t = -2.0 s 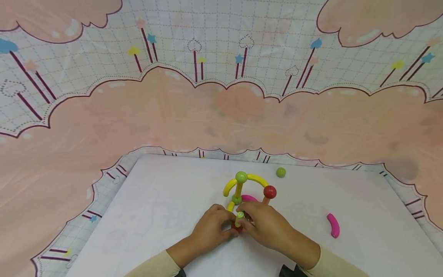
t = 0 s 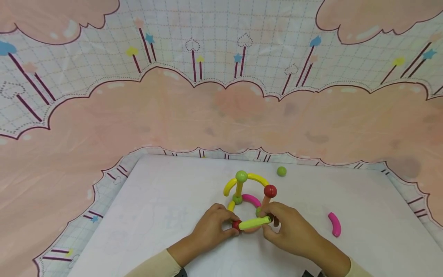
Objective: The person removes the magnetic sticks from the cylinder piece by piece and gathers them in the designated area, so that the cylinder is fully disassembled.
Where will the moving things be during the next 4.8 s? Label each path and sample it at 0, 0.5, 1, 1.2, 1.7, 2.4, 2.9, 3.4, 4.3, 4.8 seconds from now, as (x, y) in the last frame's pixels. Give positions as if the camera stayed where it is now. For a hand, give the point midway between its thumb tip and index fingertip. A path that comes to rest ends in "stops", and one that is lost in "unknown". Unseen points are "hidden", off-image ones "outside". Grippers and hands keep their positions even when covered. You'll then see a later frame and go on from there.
lime green straight magnetic stick: (255, 223) (269, 222) (286, 217) (295, 216) (312, 215) (333, 218) (342, 220) (352, 224) (361, 231) (362, 231)
right hand: (257, 224) (274, 221) (292, 217) (300, 216) (318, 216) (339, 217) (349, 219) (357, 221) (369, 228) (369, 230)

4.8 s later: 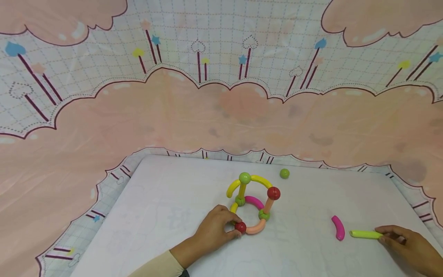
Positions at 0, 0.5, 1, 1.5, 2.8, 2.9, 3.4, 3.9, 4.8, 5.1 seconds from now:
yellow curved magnetic stick: (232, 186) (232, 186) (232, 186) (232, 186) (230, 192) (230, 192) (232, 198) (232, 201) (239, 214) (243, 215)
yellow curved magnetic stick: (262, 179) (262, 179) (262, 179) (262, 179) (259, 180) (259, 181) (257, 180) (256, 180) (242, 181) (240, 182)
left hand: (237, 229) (237, 228) (237, 229) (232, 225) (233, 218) (233, 219) (230, 219) (233, 220) (228, 227) (228, 230)
right hand: (373, 234) (372, 228) (325, 212) (274, 218) (255, 223) (255, 223) (260, 223) (254, 221) (263, 220) (266, 217)

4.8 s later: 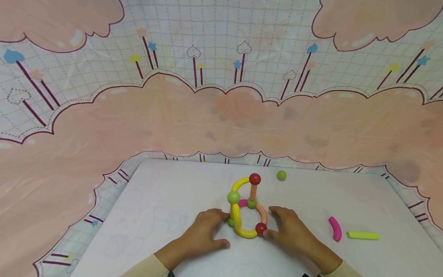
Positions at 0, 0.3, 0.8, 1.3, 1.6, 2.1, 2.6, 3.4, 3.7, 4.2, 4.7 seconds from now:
yellow curved magnetic stick: (237, 216) (240, 218) (248, 220) (249, 221) (248, 218) (249, 219) (253, 218) (251, 232) (252, 233) (259, 233) (281, 223)
left hand: (226, 229) (226, 233) (228, 237) (228, 206) (237, 207) (238, 208) (240, 211) (240, 211) (241, 211) stops
right hand: (261, 222) (263, 219) (266, 215) (251, 221) (245, 222) (244, 224) (248, 221) (240, 236) (240, 235) (249, 237) (271, 226)

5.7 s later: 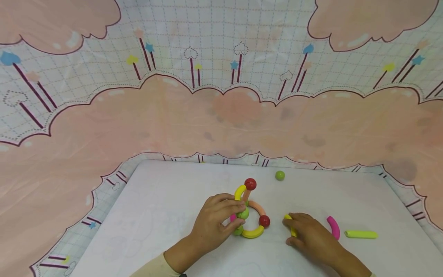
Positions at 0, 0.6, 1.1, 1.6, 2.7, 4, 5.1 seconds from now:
yellow curved magnetic stick: (291, 224) (293, 225) (296, 224) (313, 223) (326, 228) hidden (328, 228)
left hand: (241, 215) (240, 215) (239, 215) (239, 216) (239, 215) (236, 211) (229, 198)
right hand: (278, 232) (284, 228) (287, 226) (303, 225) (316, 231) (295, 219) (236, 215)

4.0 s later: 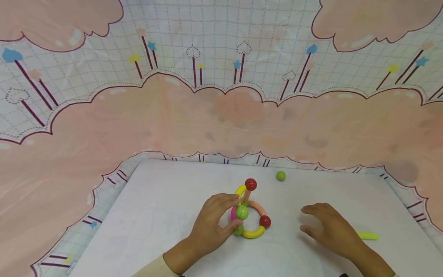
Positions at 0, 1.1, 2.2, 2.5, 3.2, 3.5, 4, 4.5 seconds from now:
yellow curved magnetic stick: (239, 191) (239, 191) (236, 191) (236, 190) (237, 188) (237, 188) (235, 189) (223, 193)
left hand: (237, 211) (230, 198) (229, 195) (229, 194) (232, 190) (234, 190) (229, 191) (216, 194)
right hand: (295, 220) (237, 215) (235, 213) (246, 196) (246, 184) stops

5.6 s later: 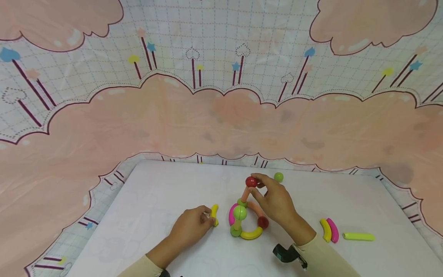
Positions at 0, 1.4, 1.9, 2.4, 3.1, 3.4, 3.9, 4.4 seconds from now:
yellow curved magnetic stick: (214, 213) (205, 214) (192, 214) (179, 215) (169, 216) stops
left hand: (208, 216) (204, 215) (191, 215) (179, 216) (168, 217) (171, 213) (202, 199) (230, 196)

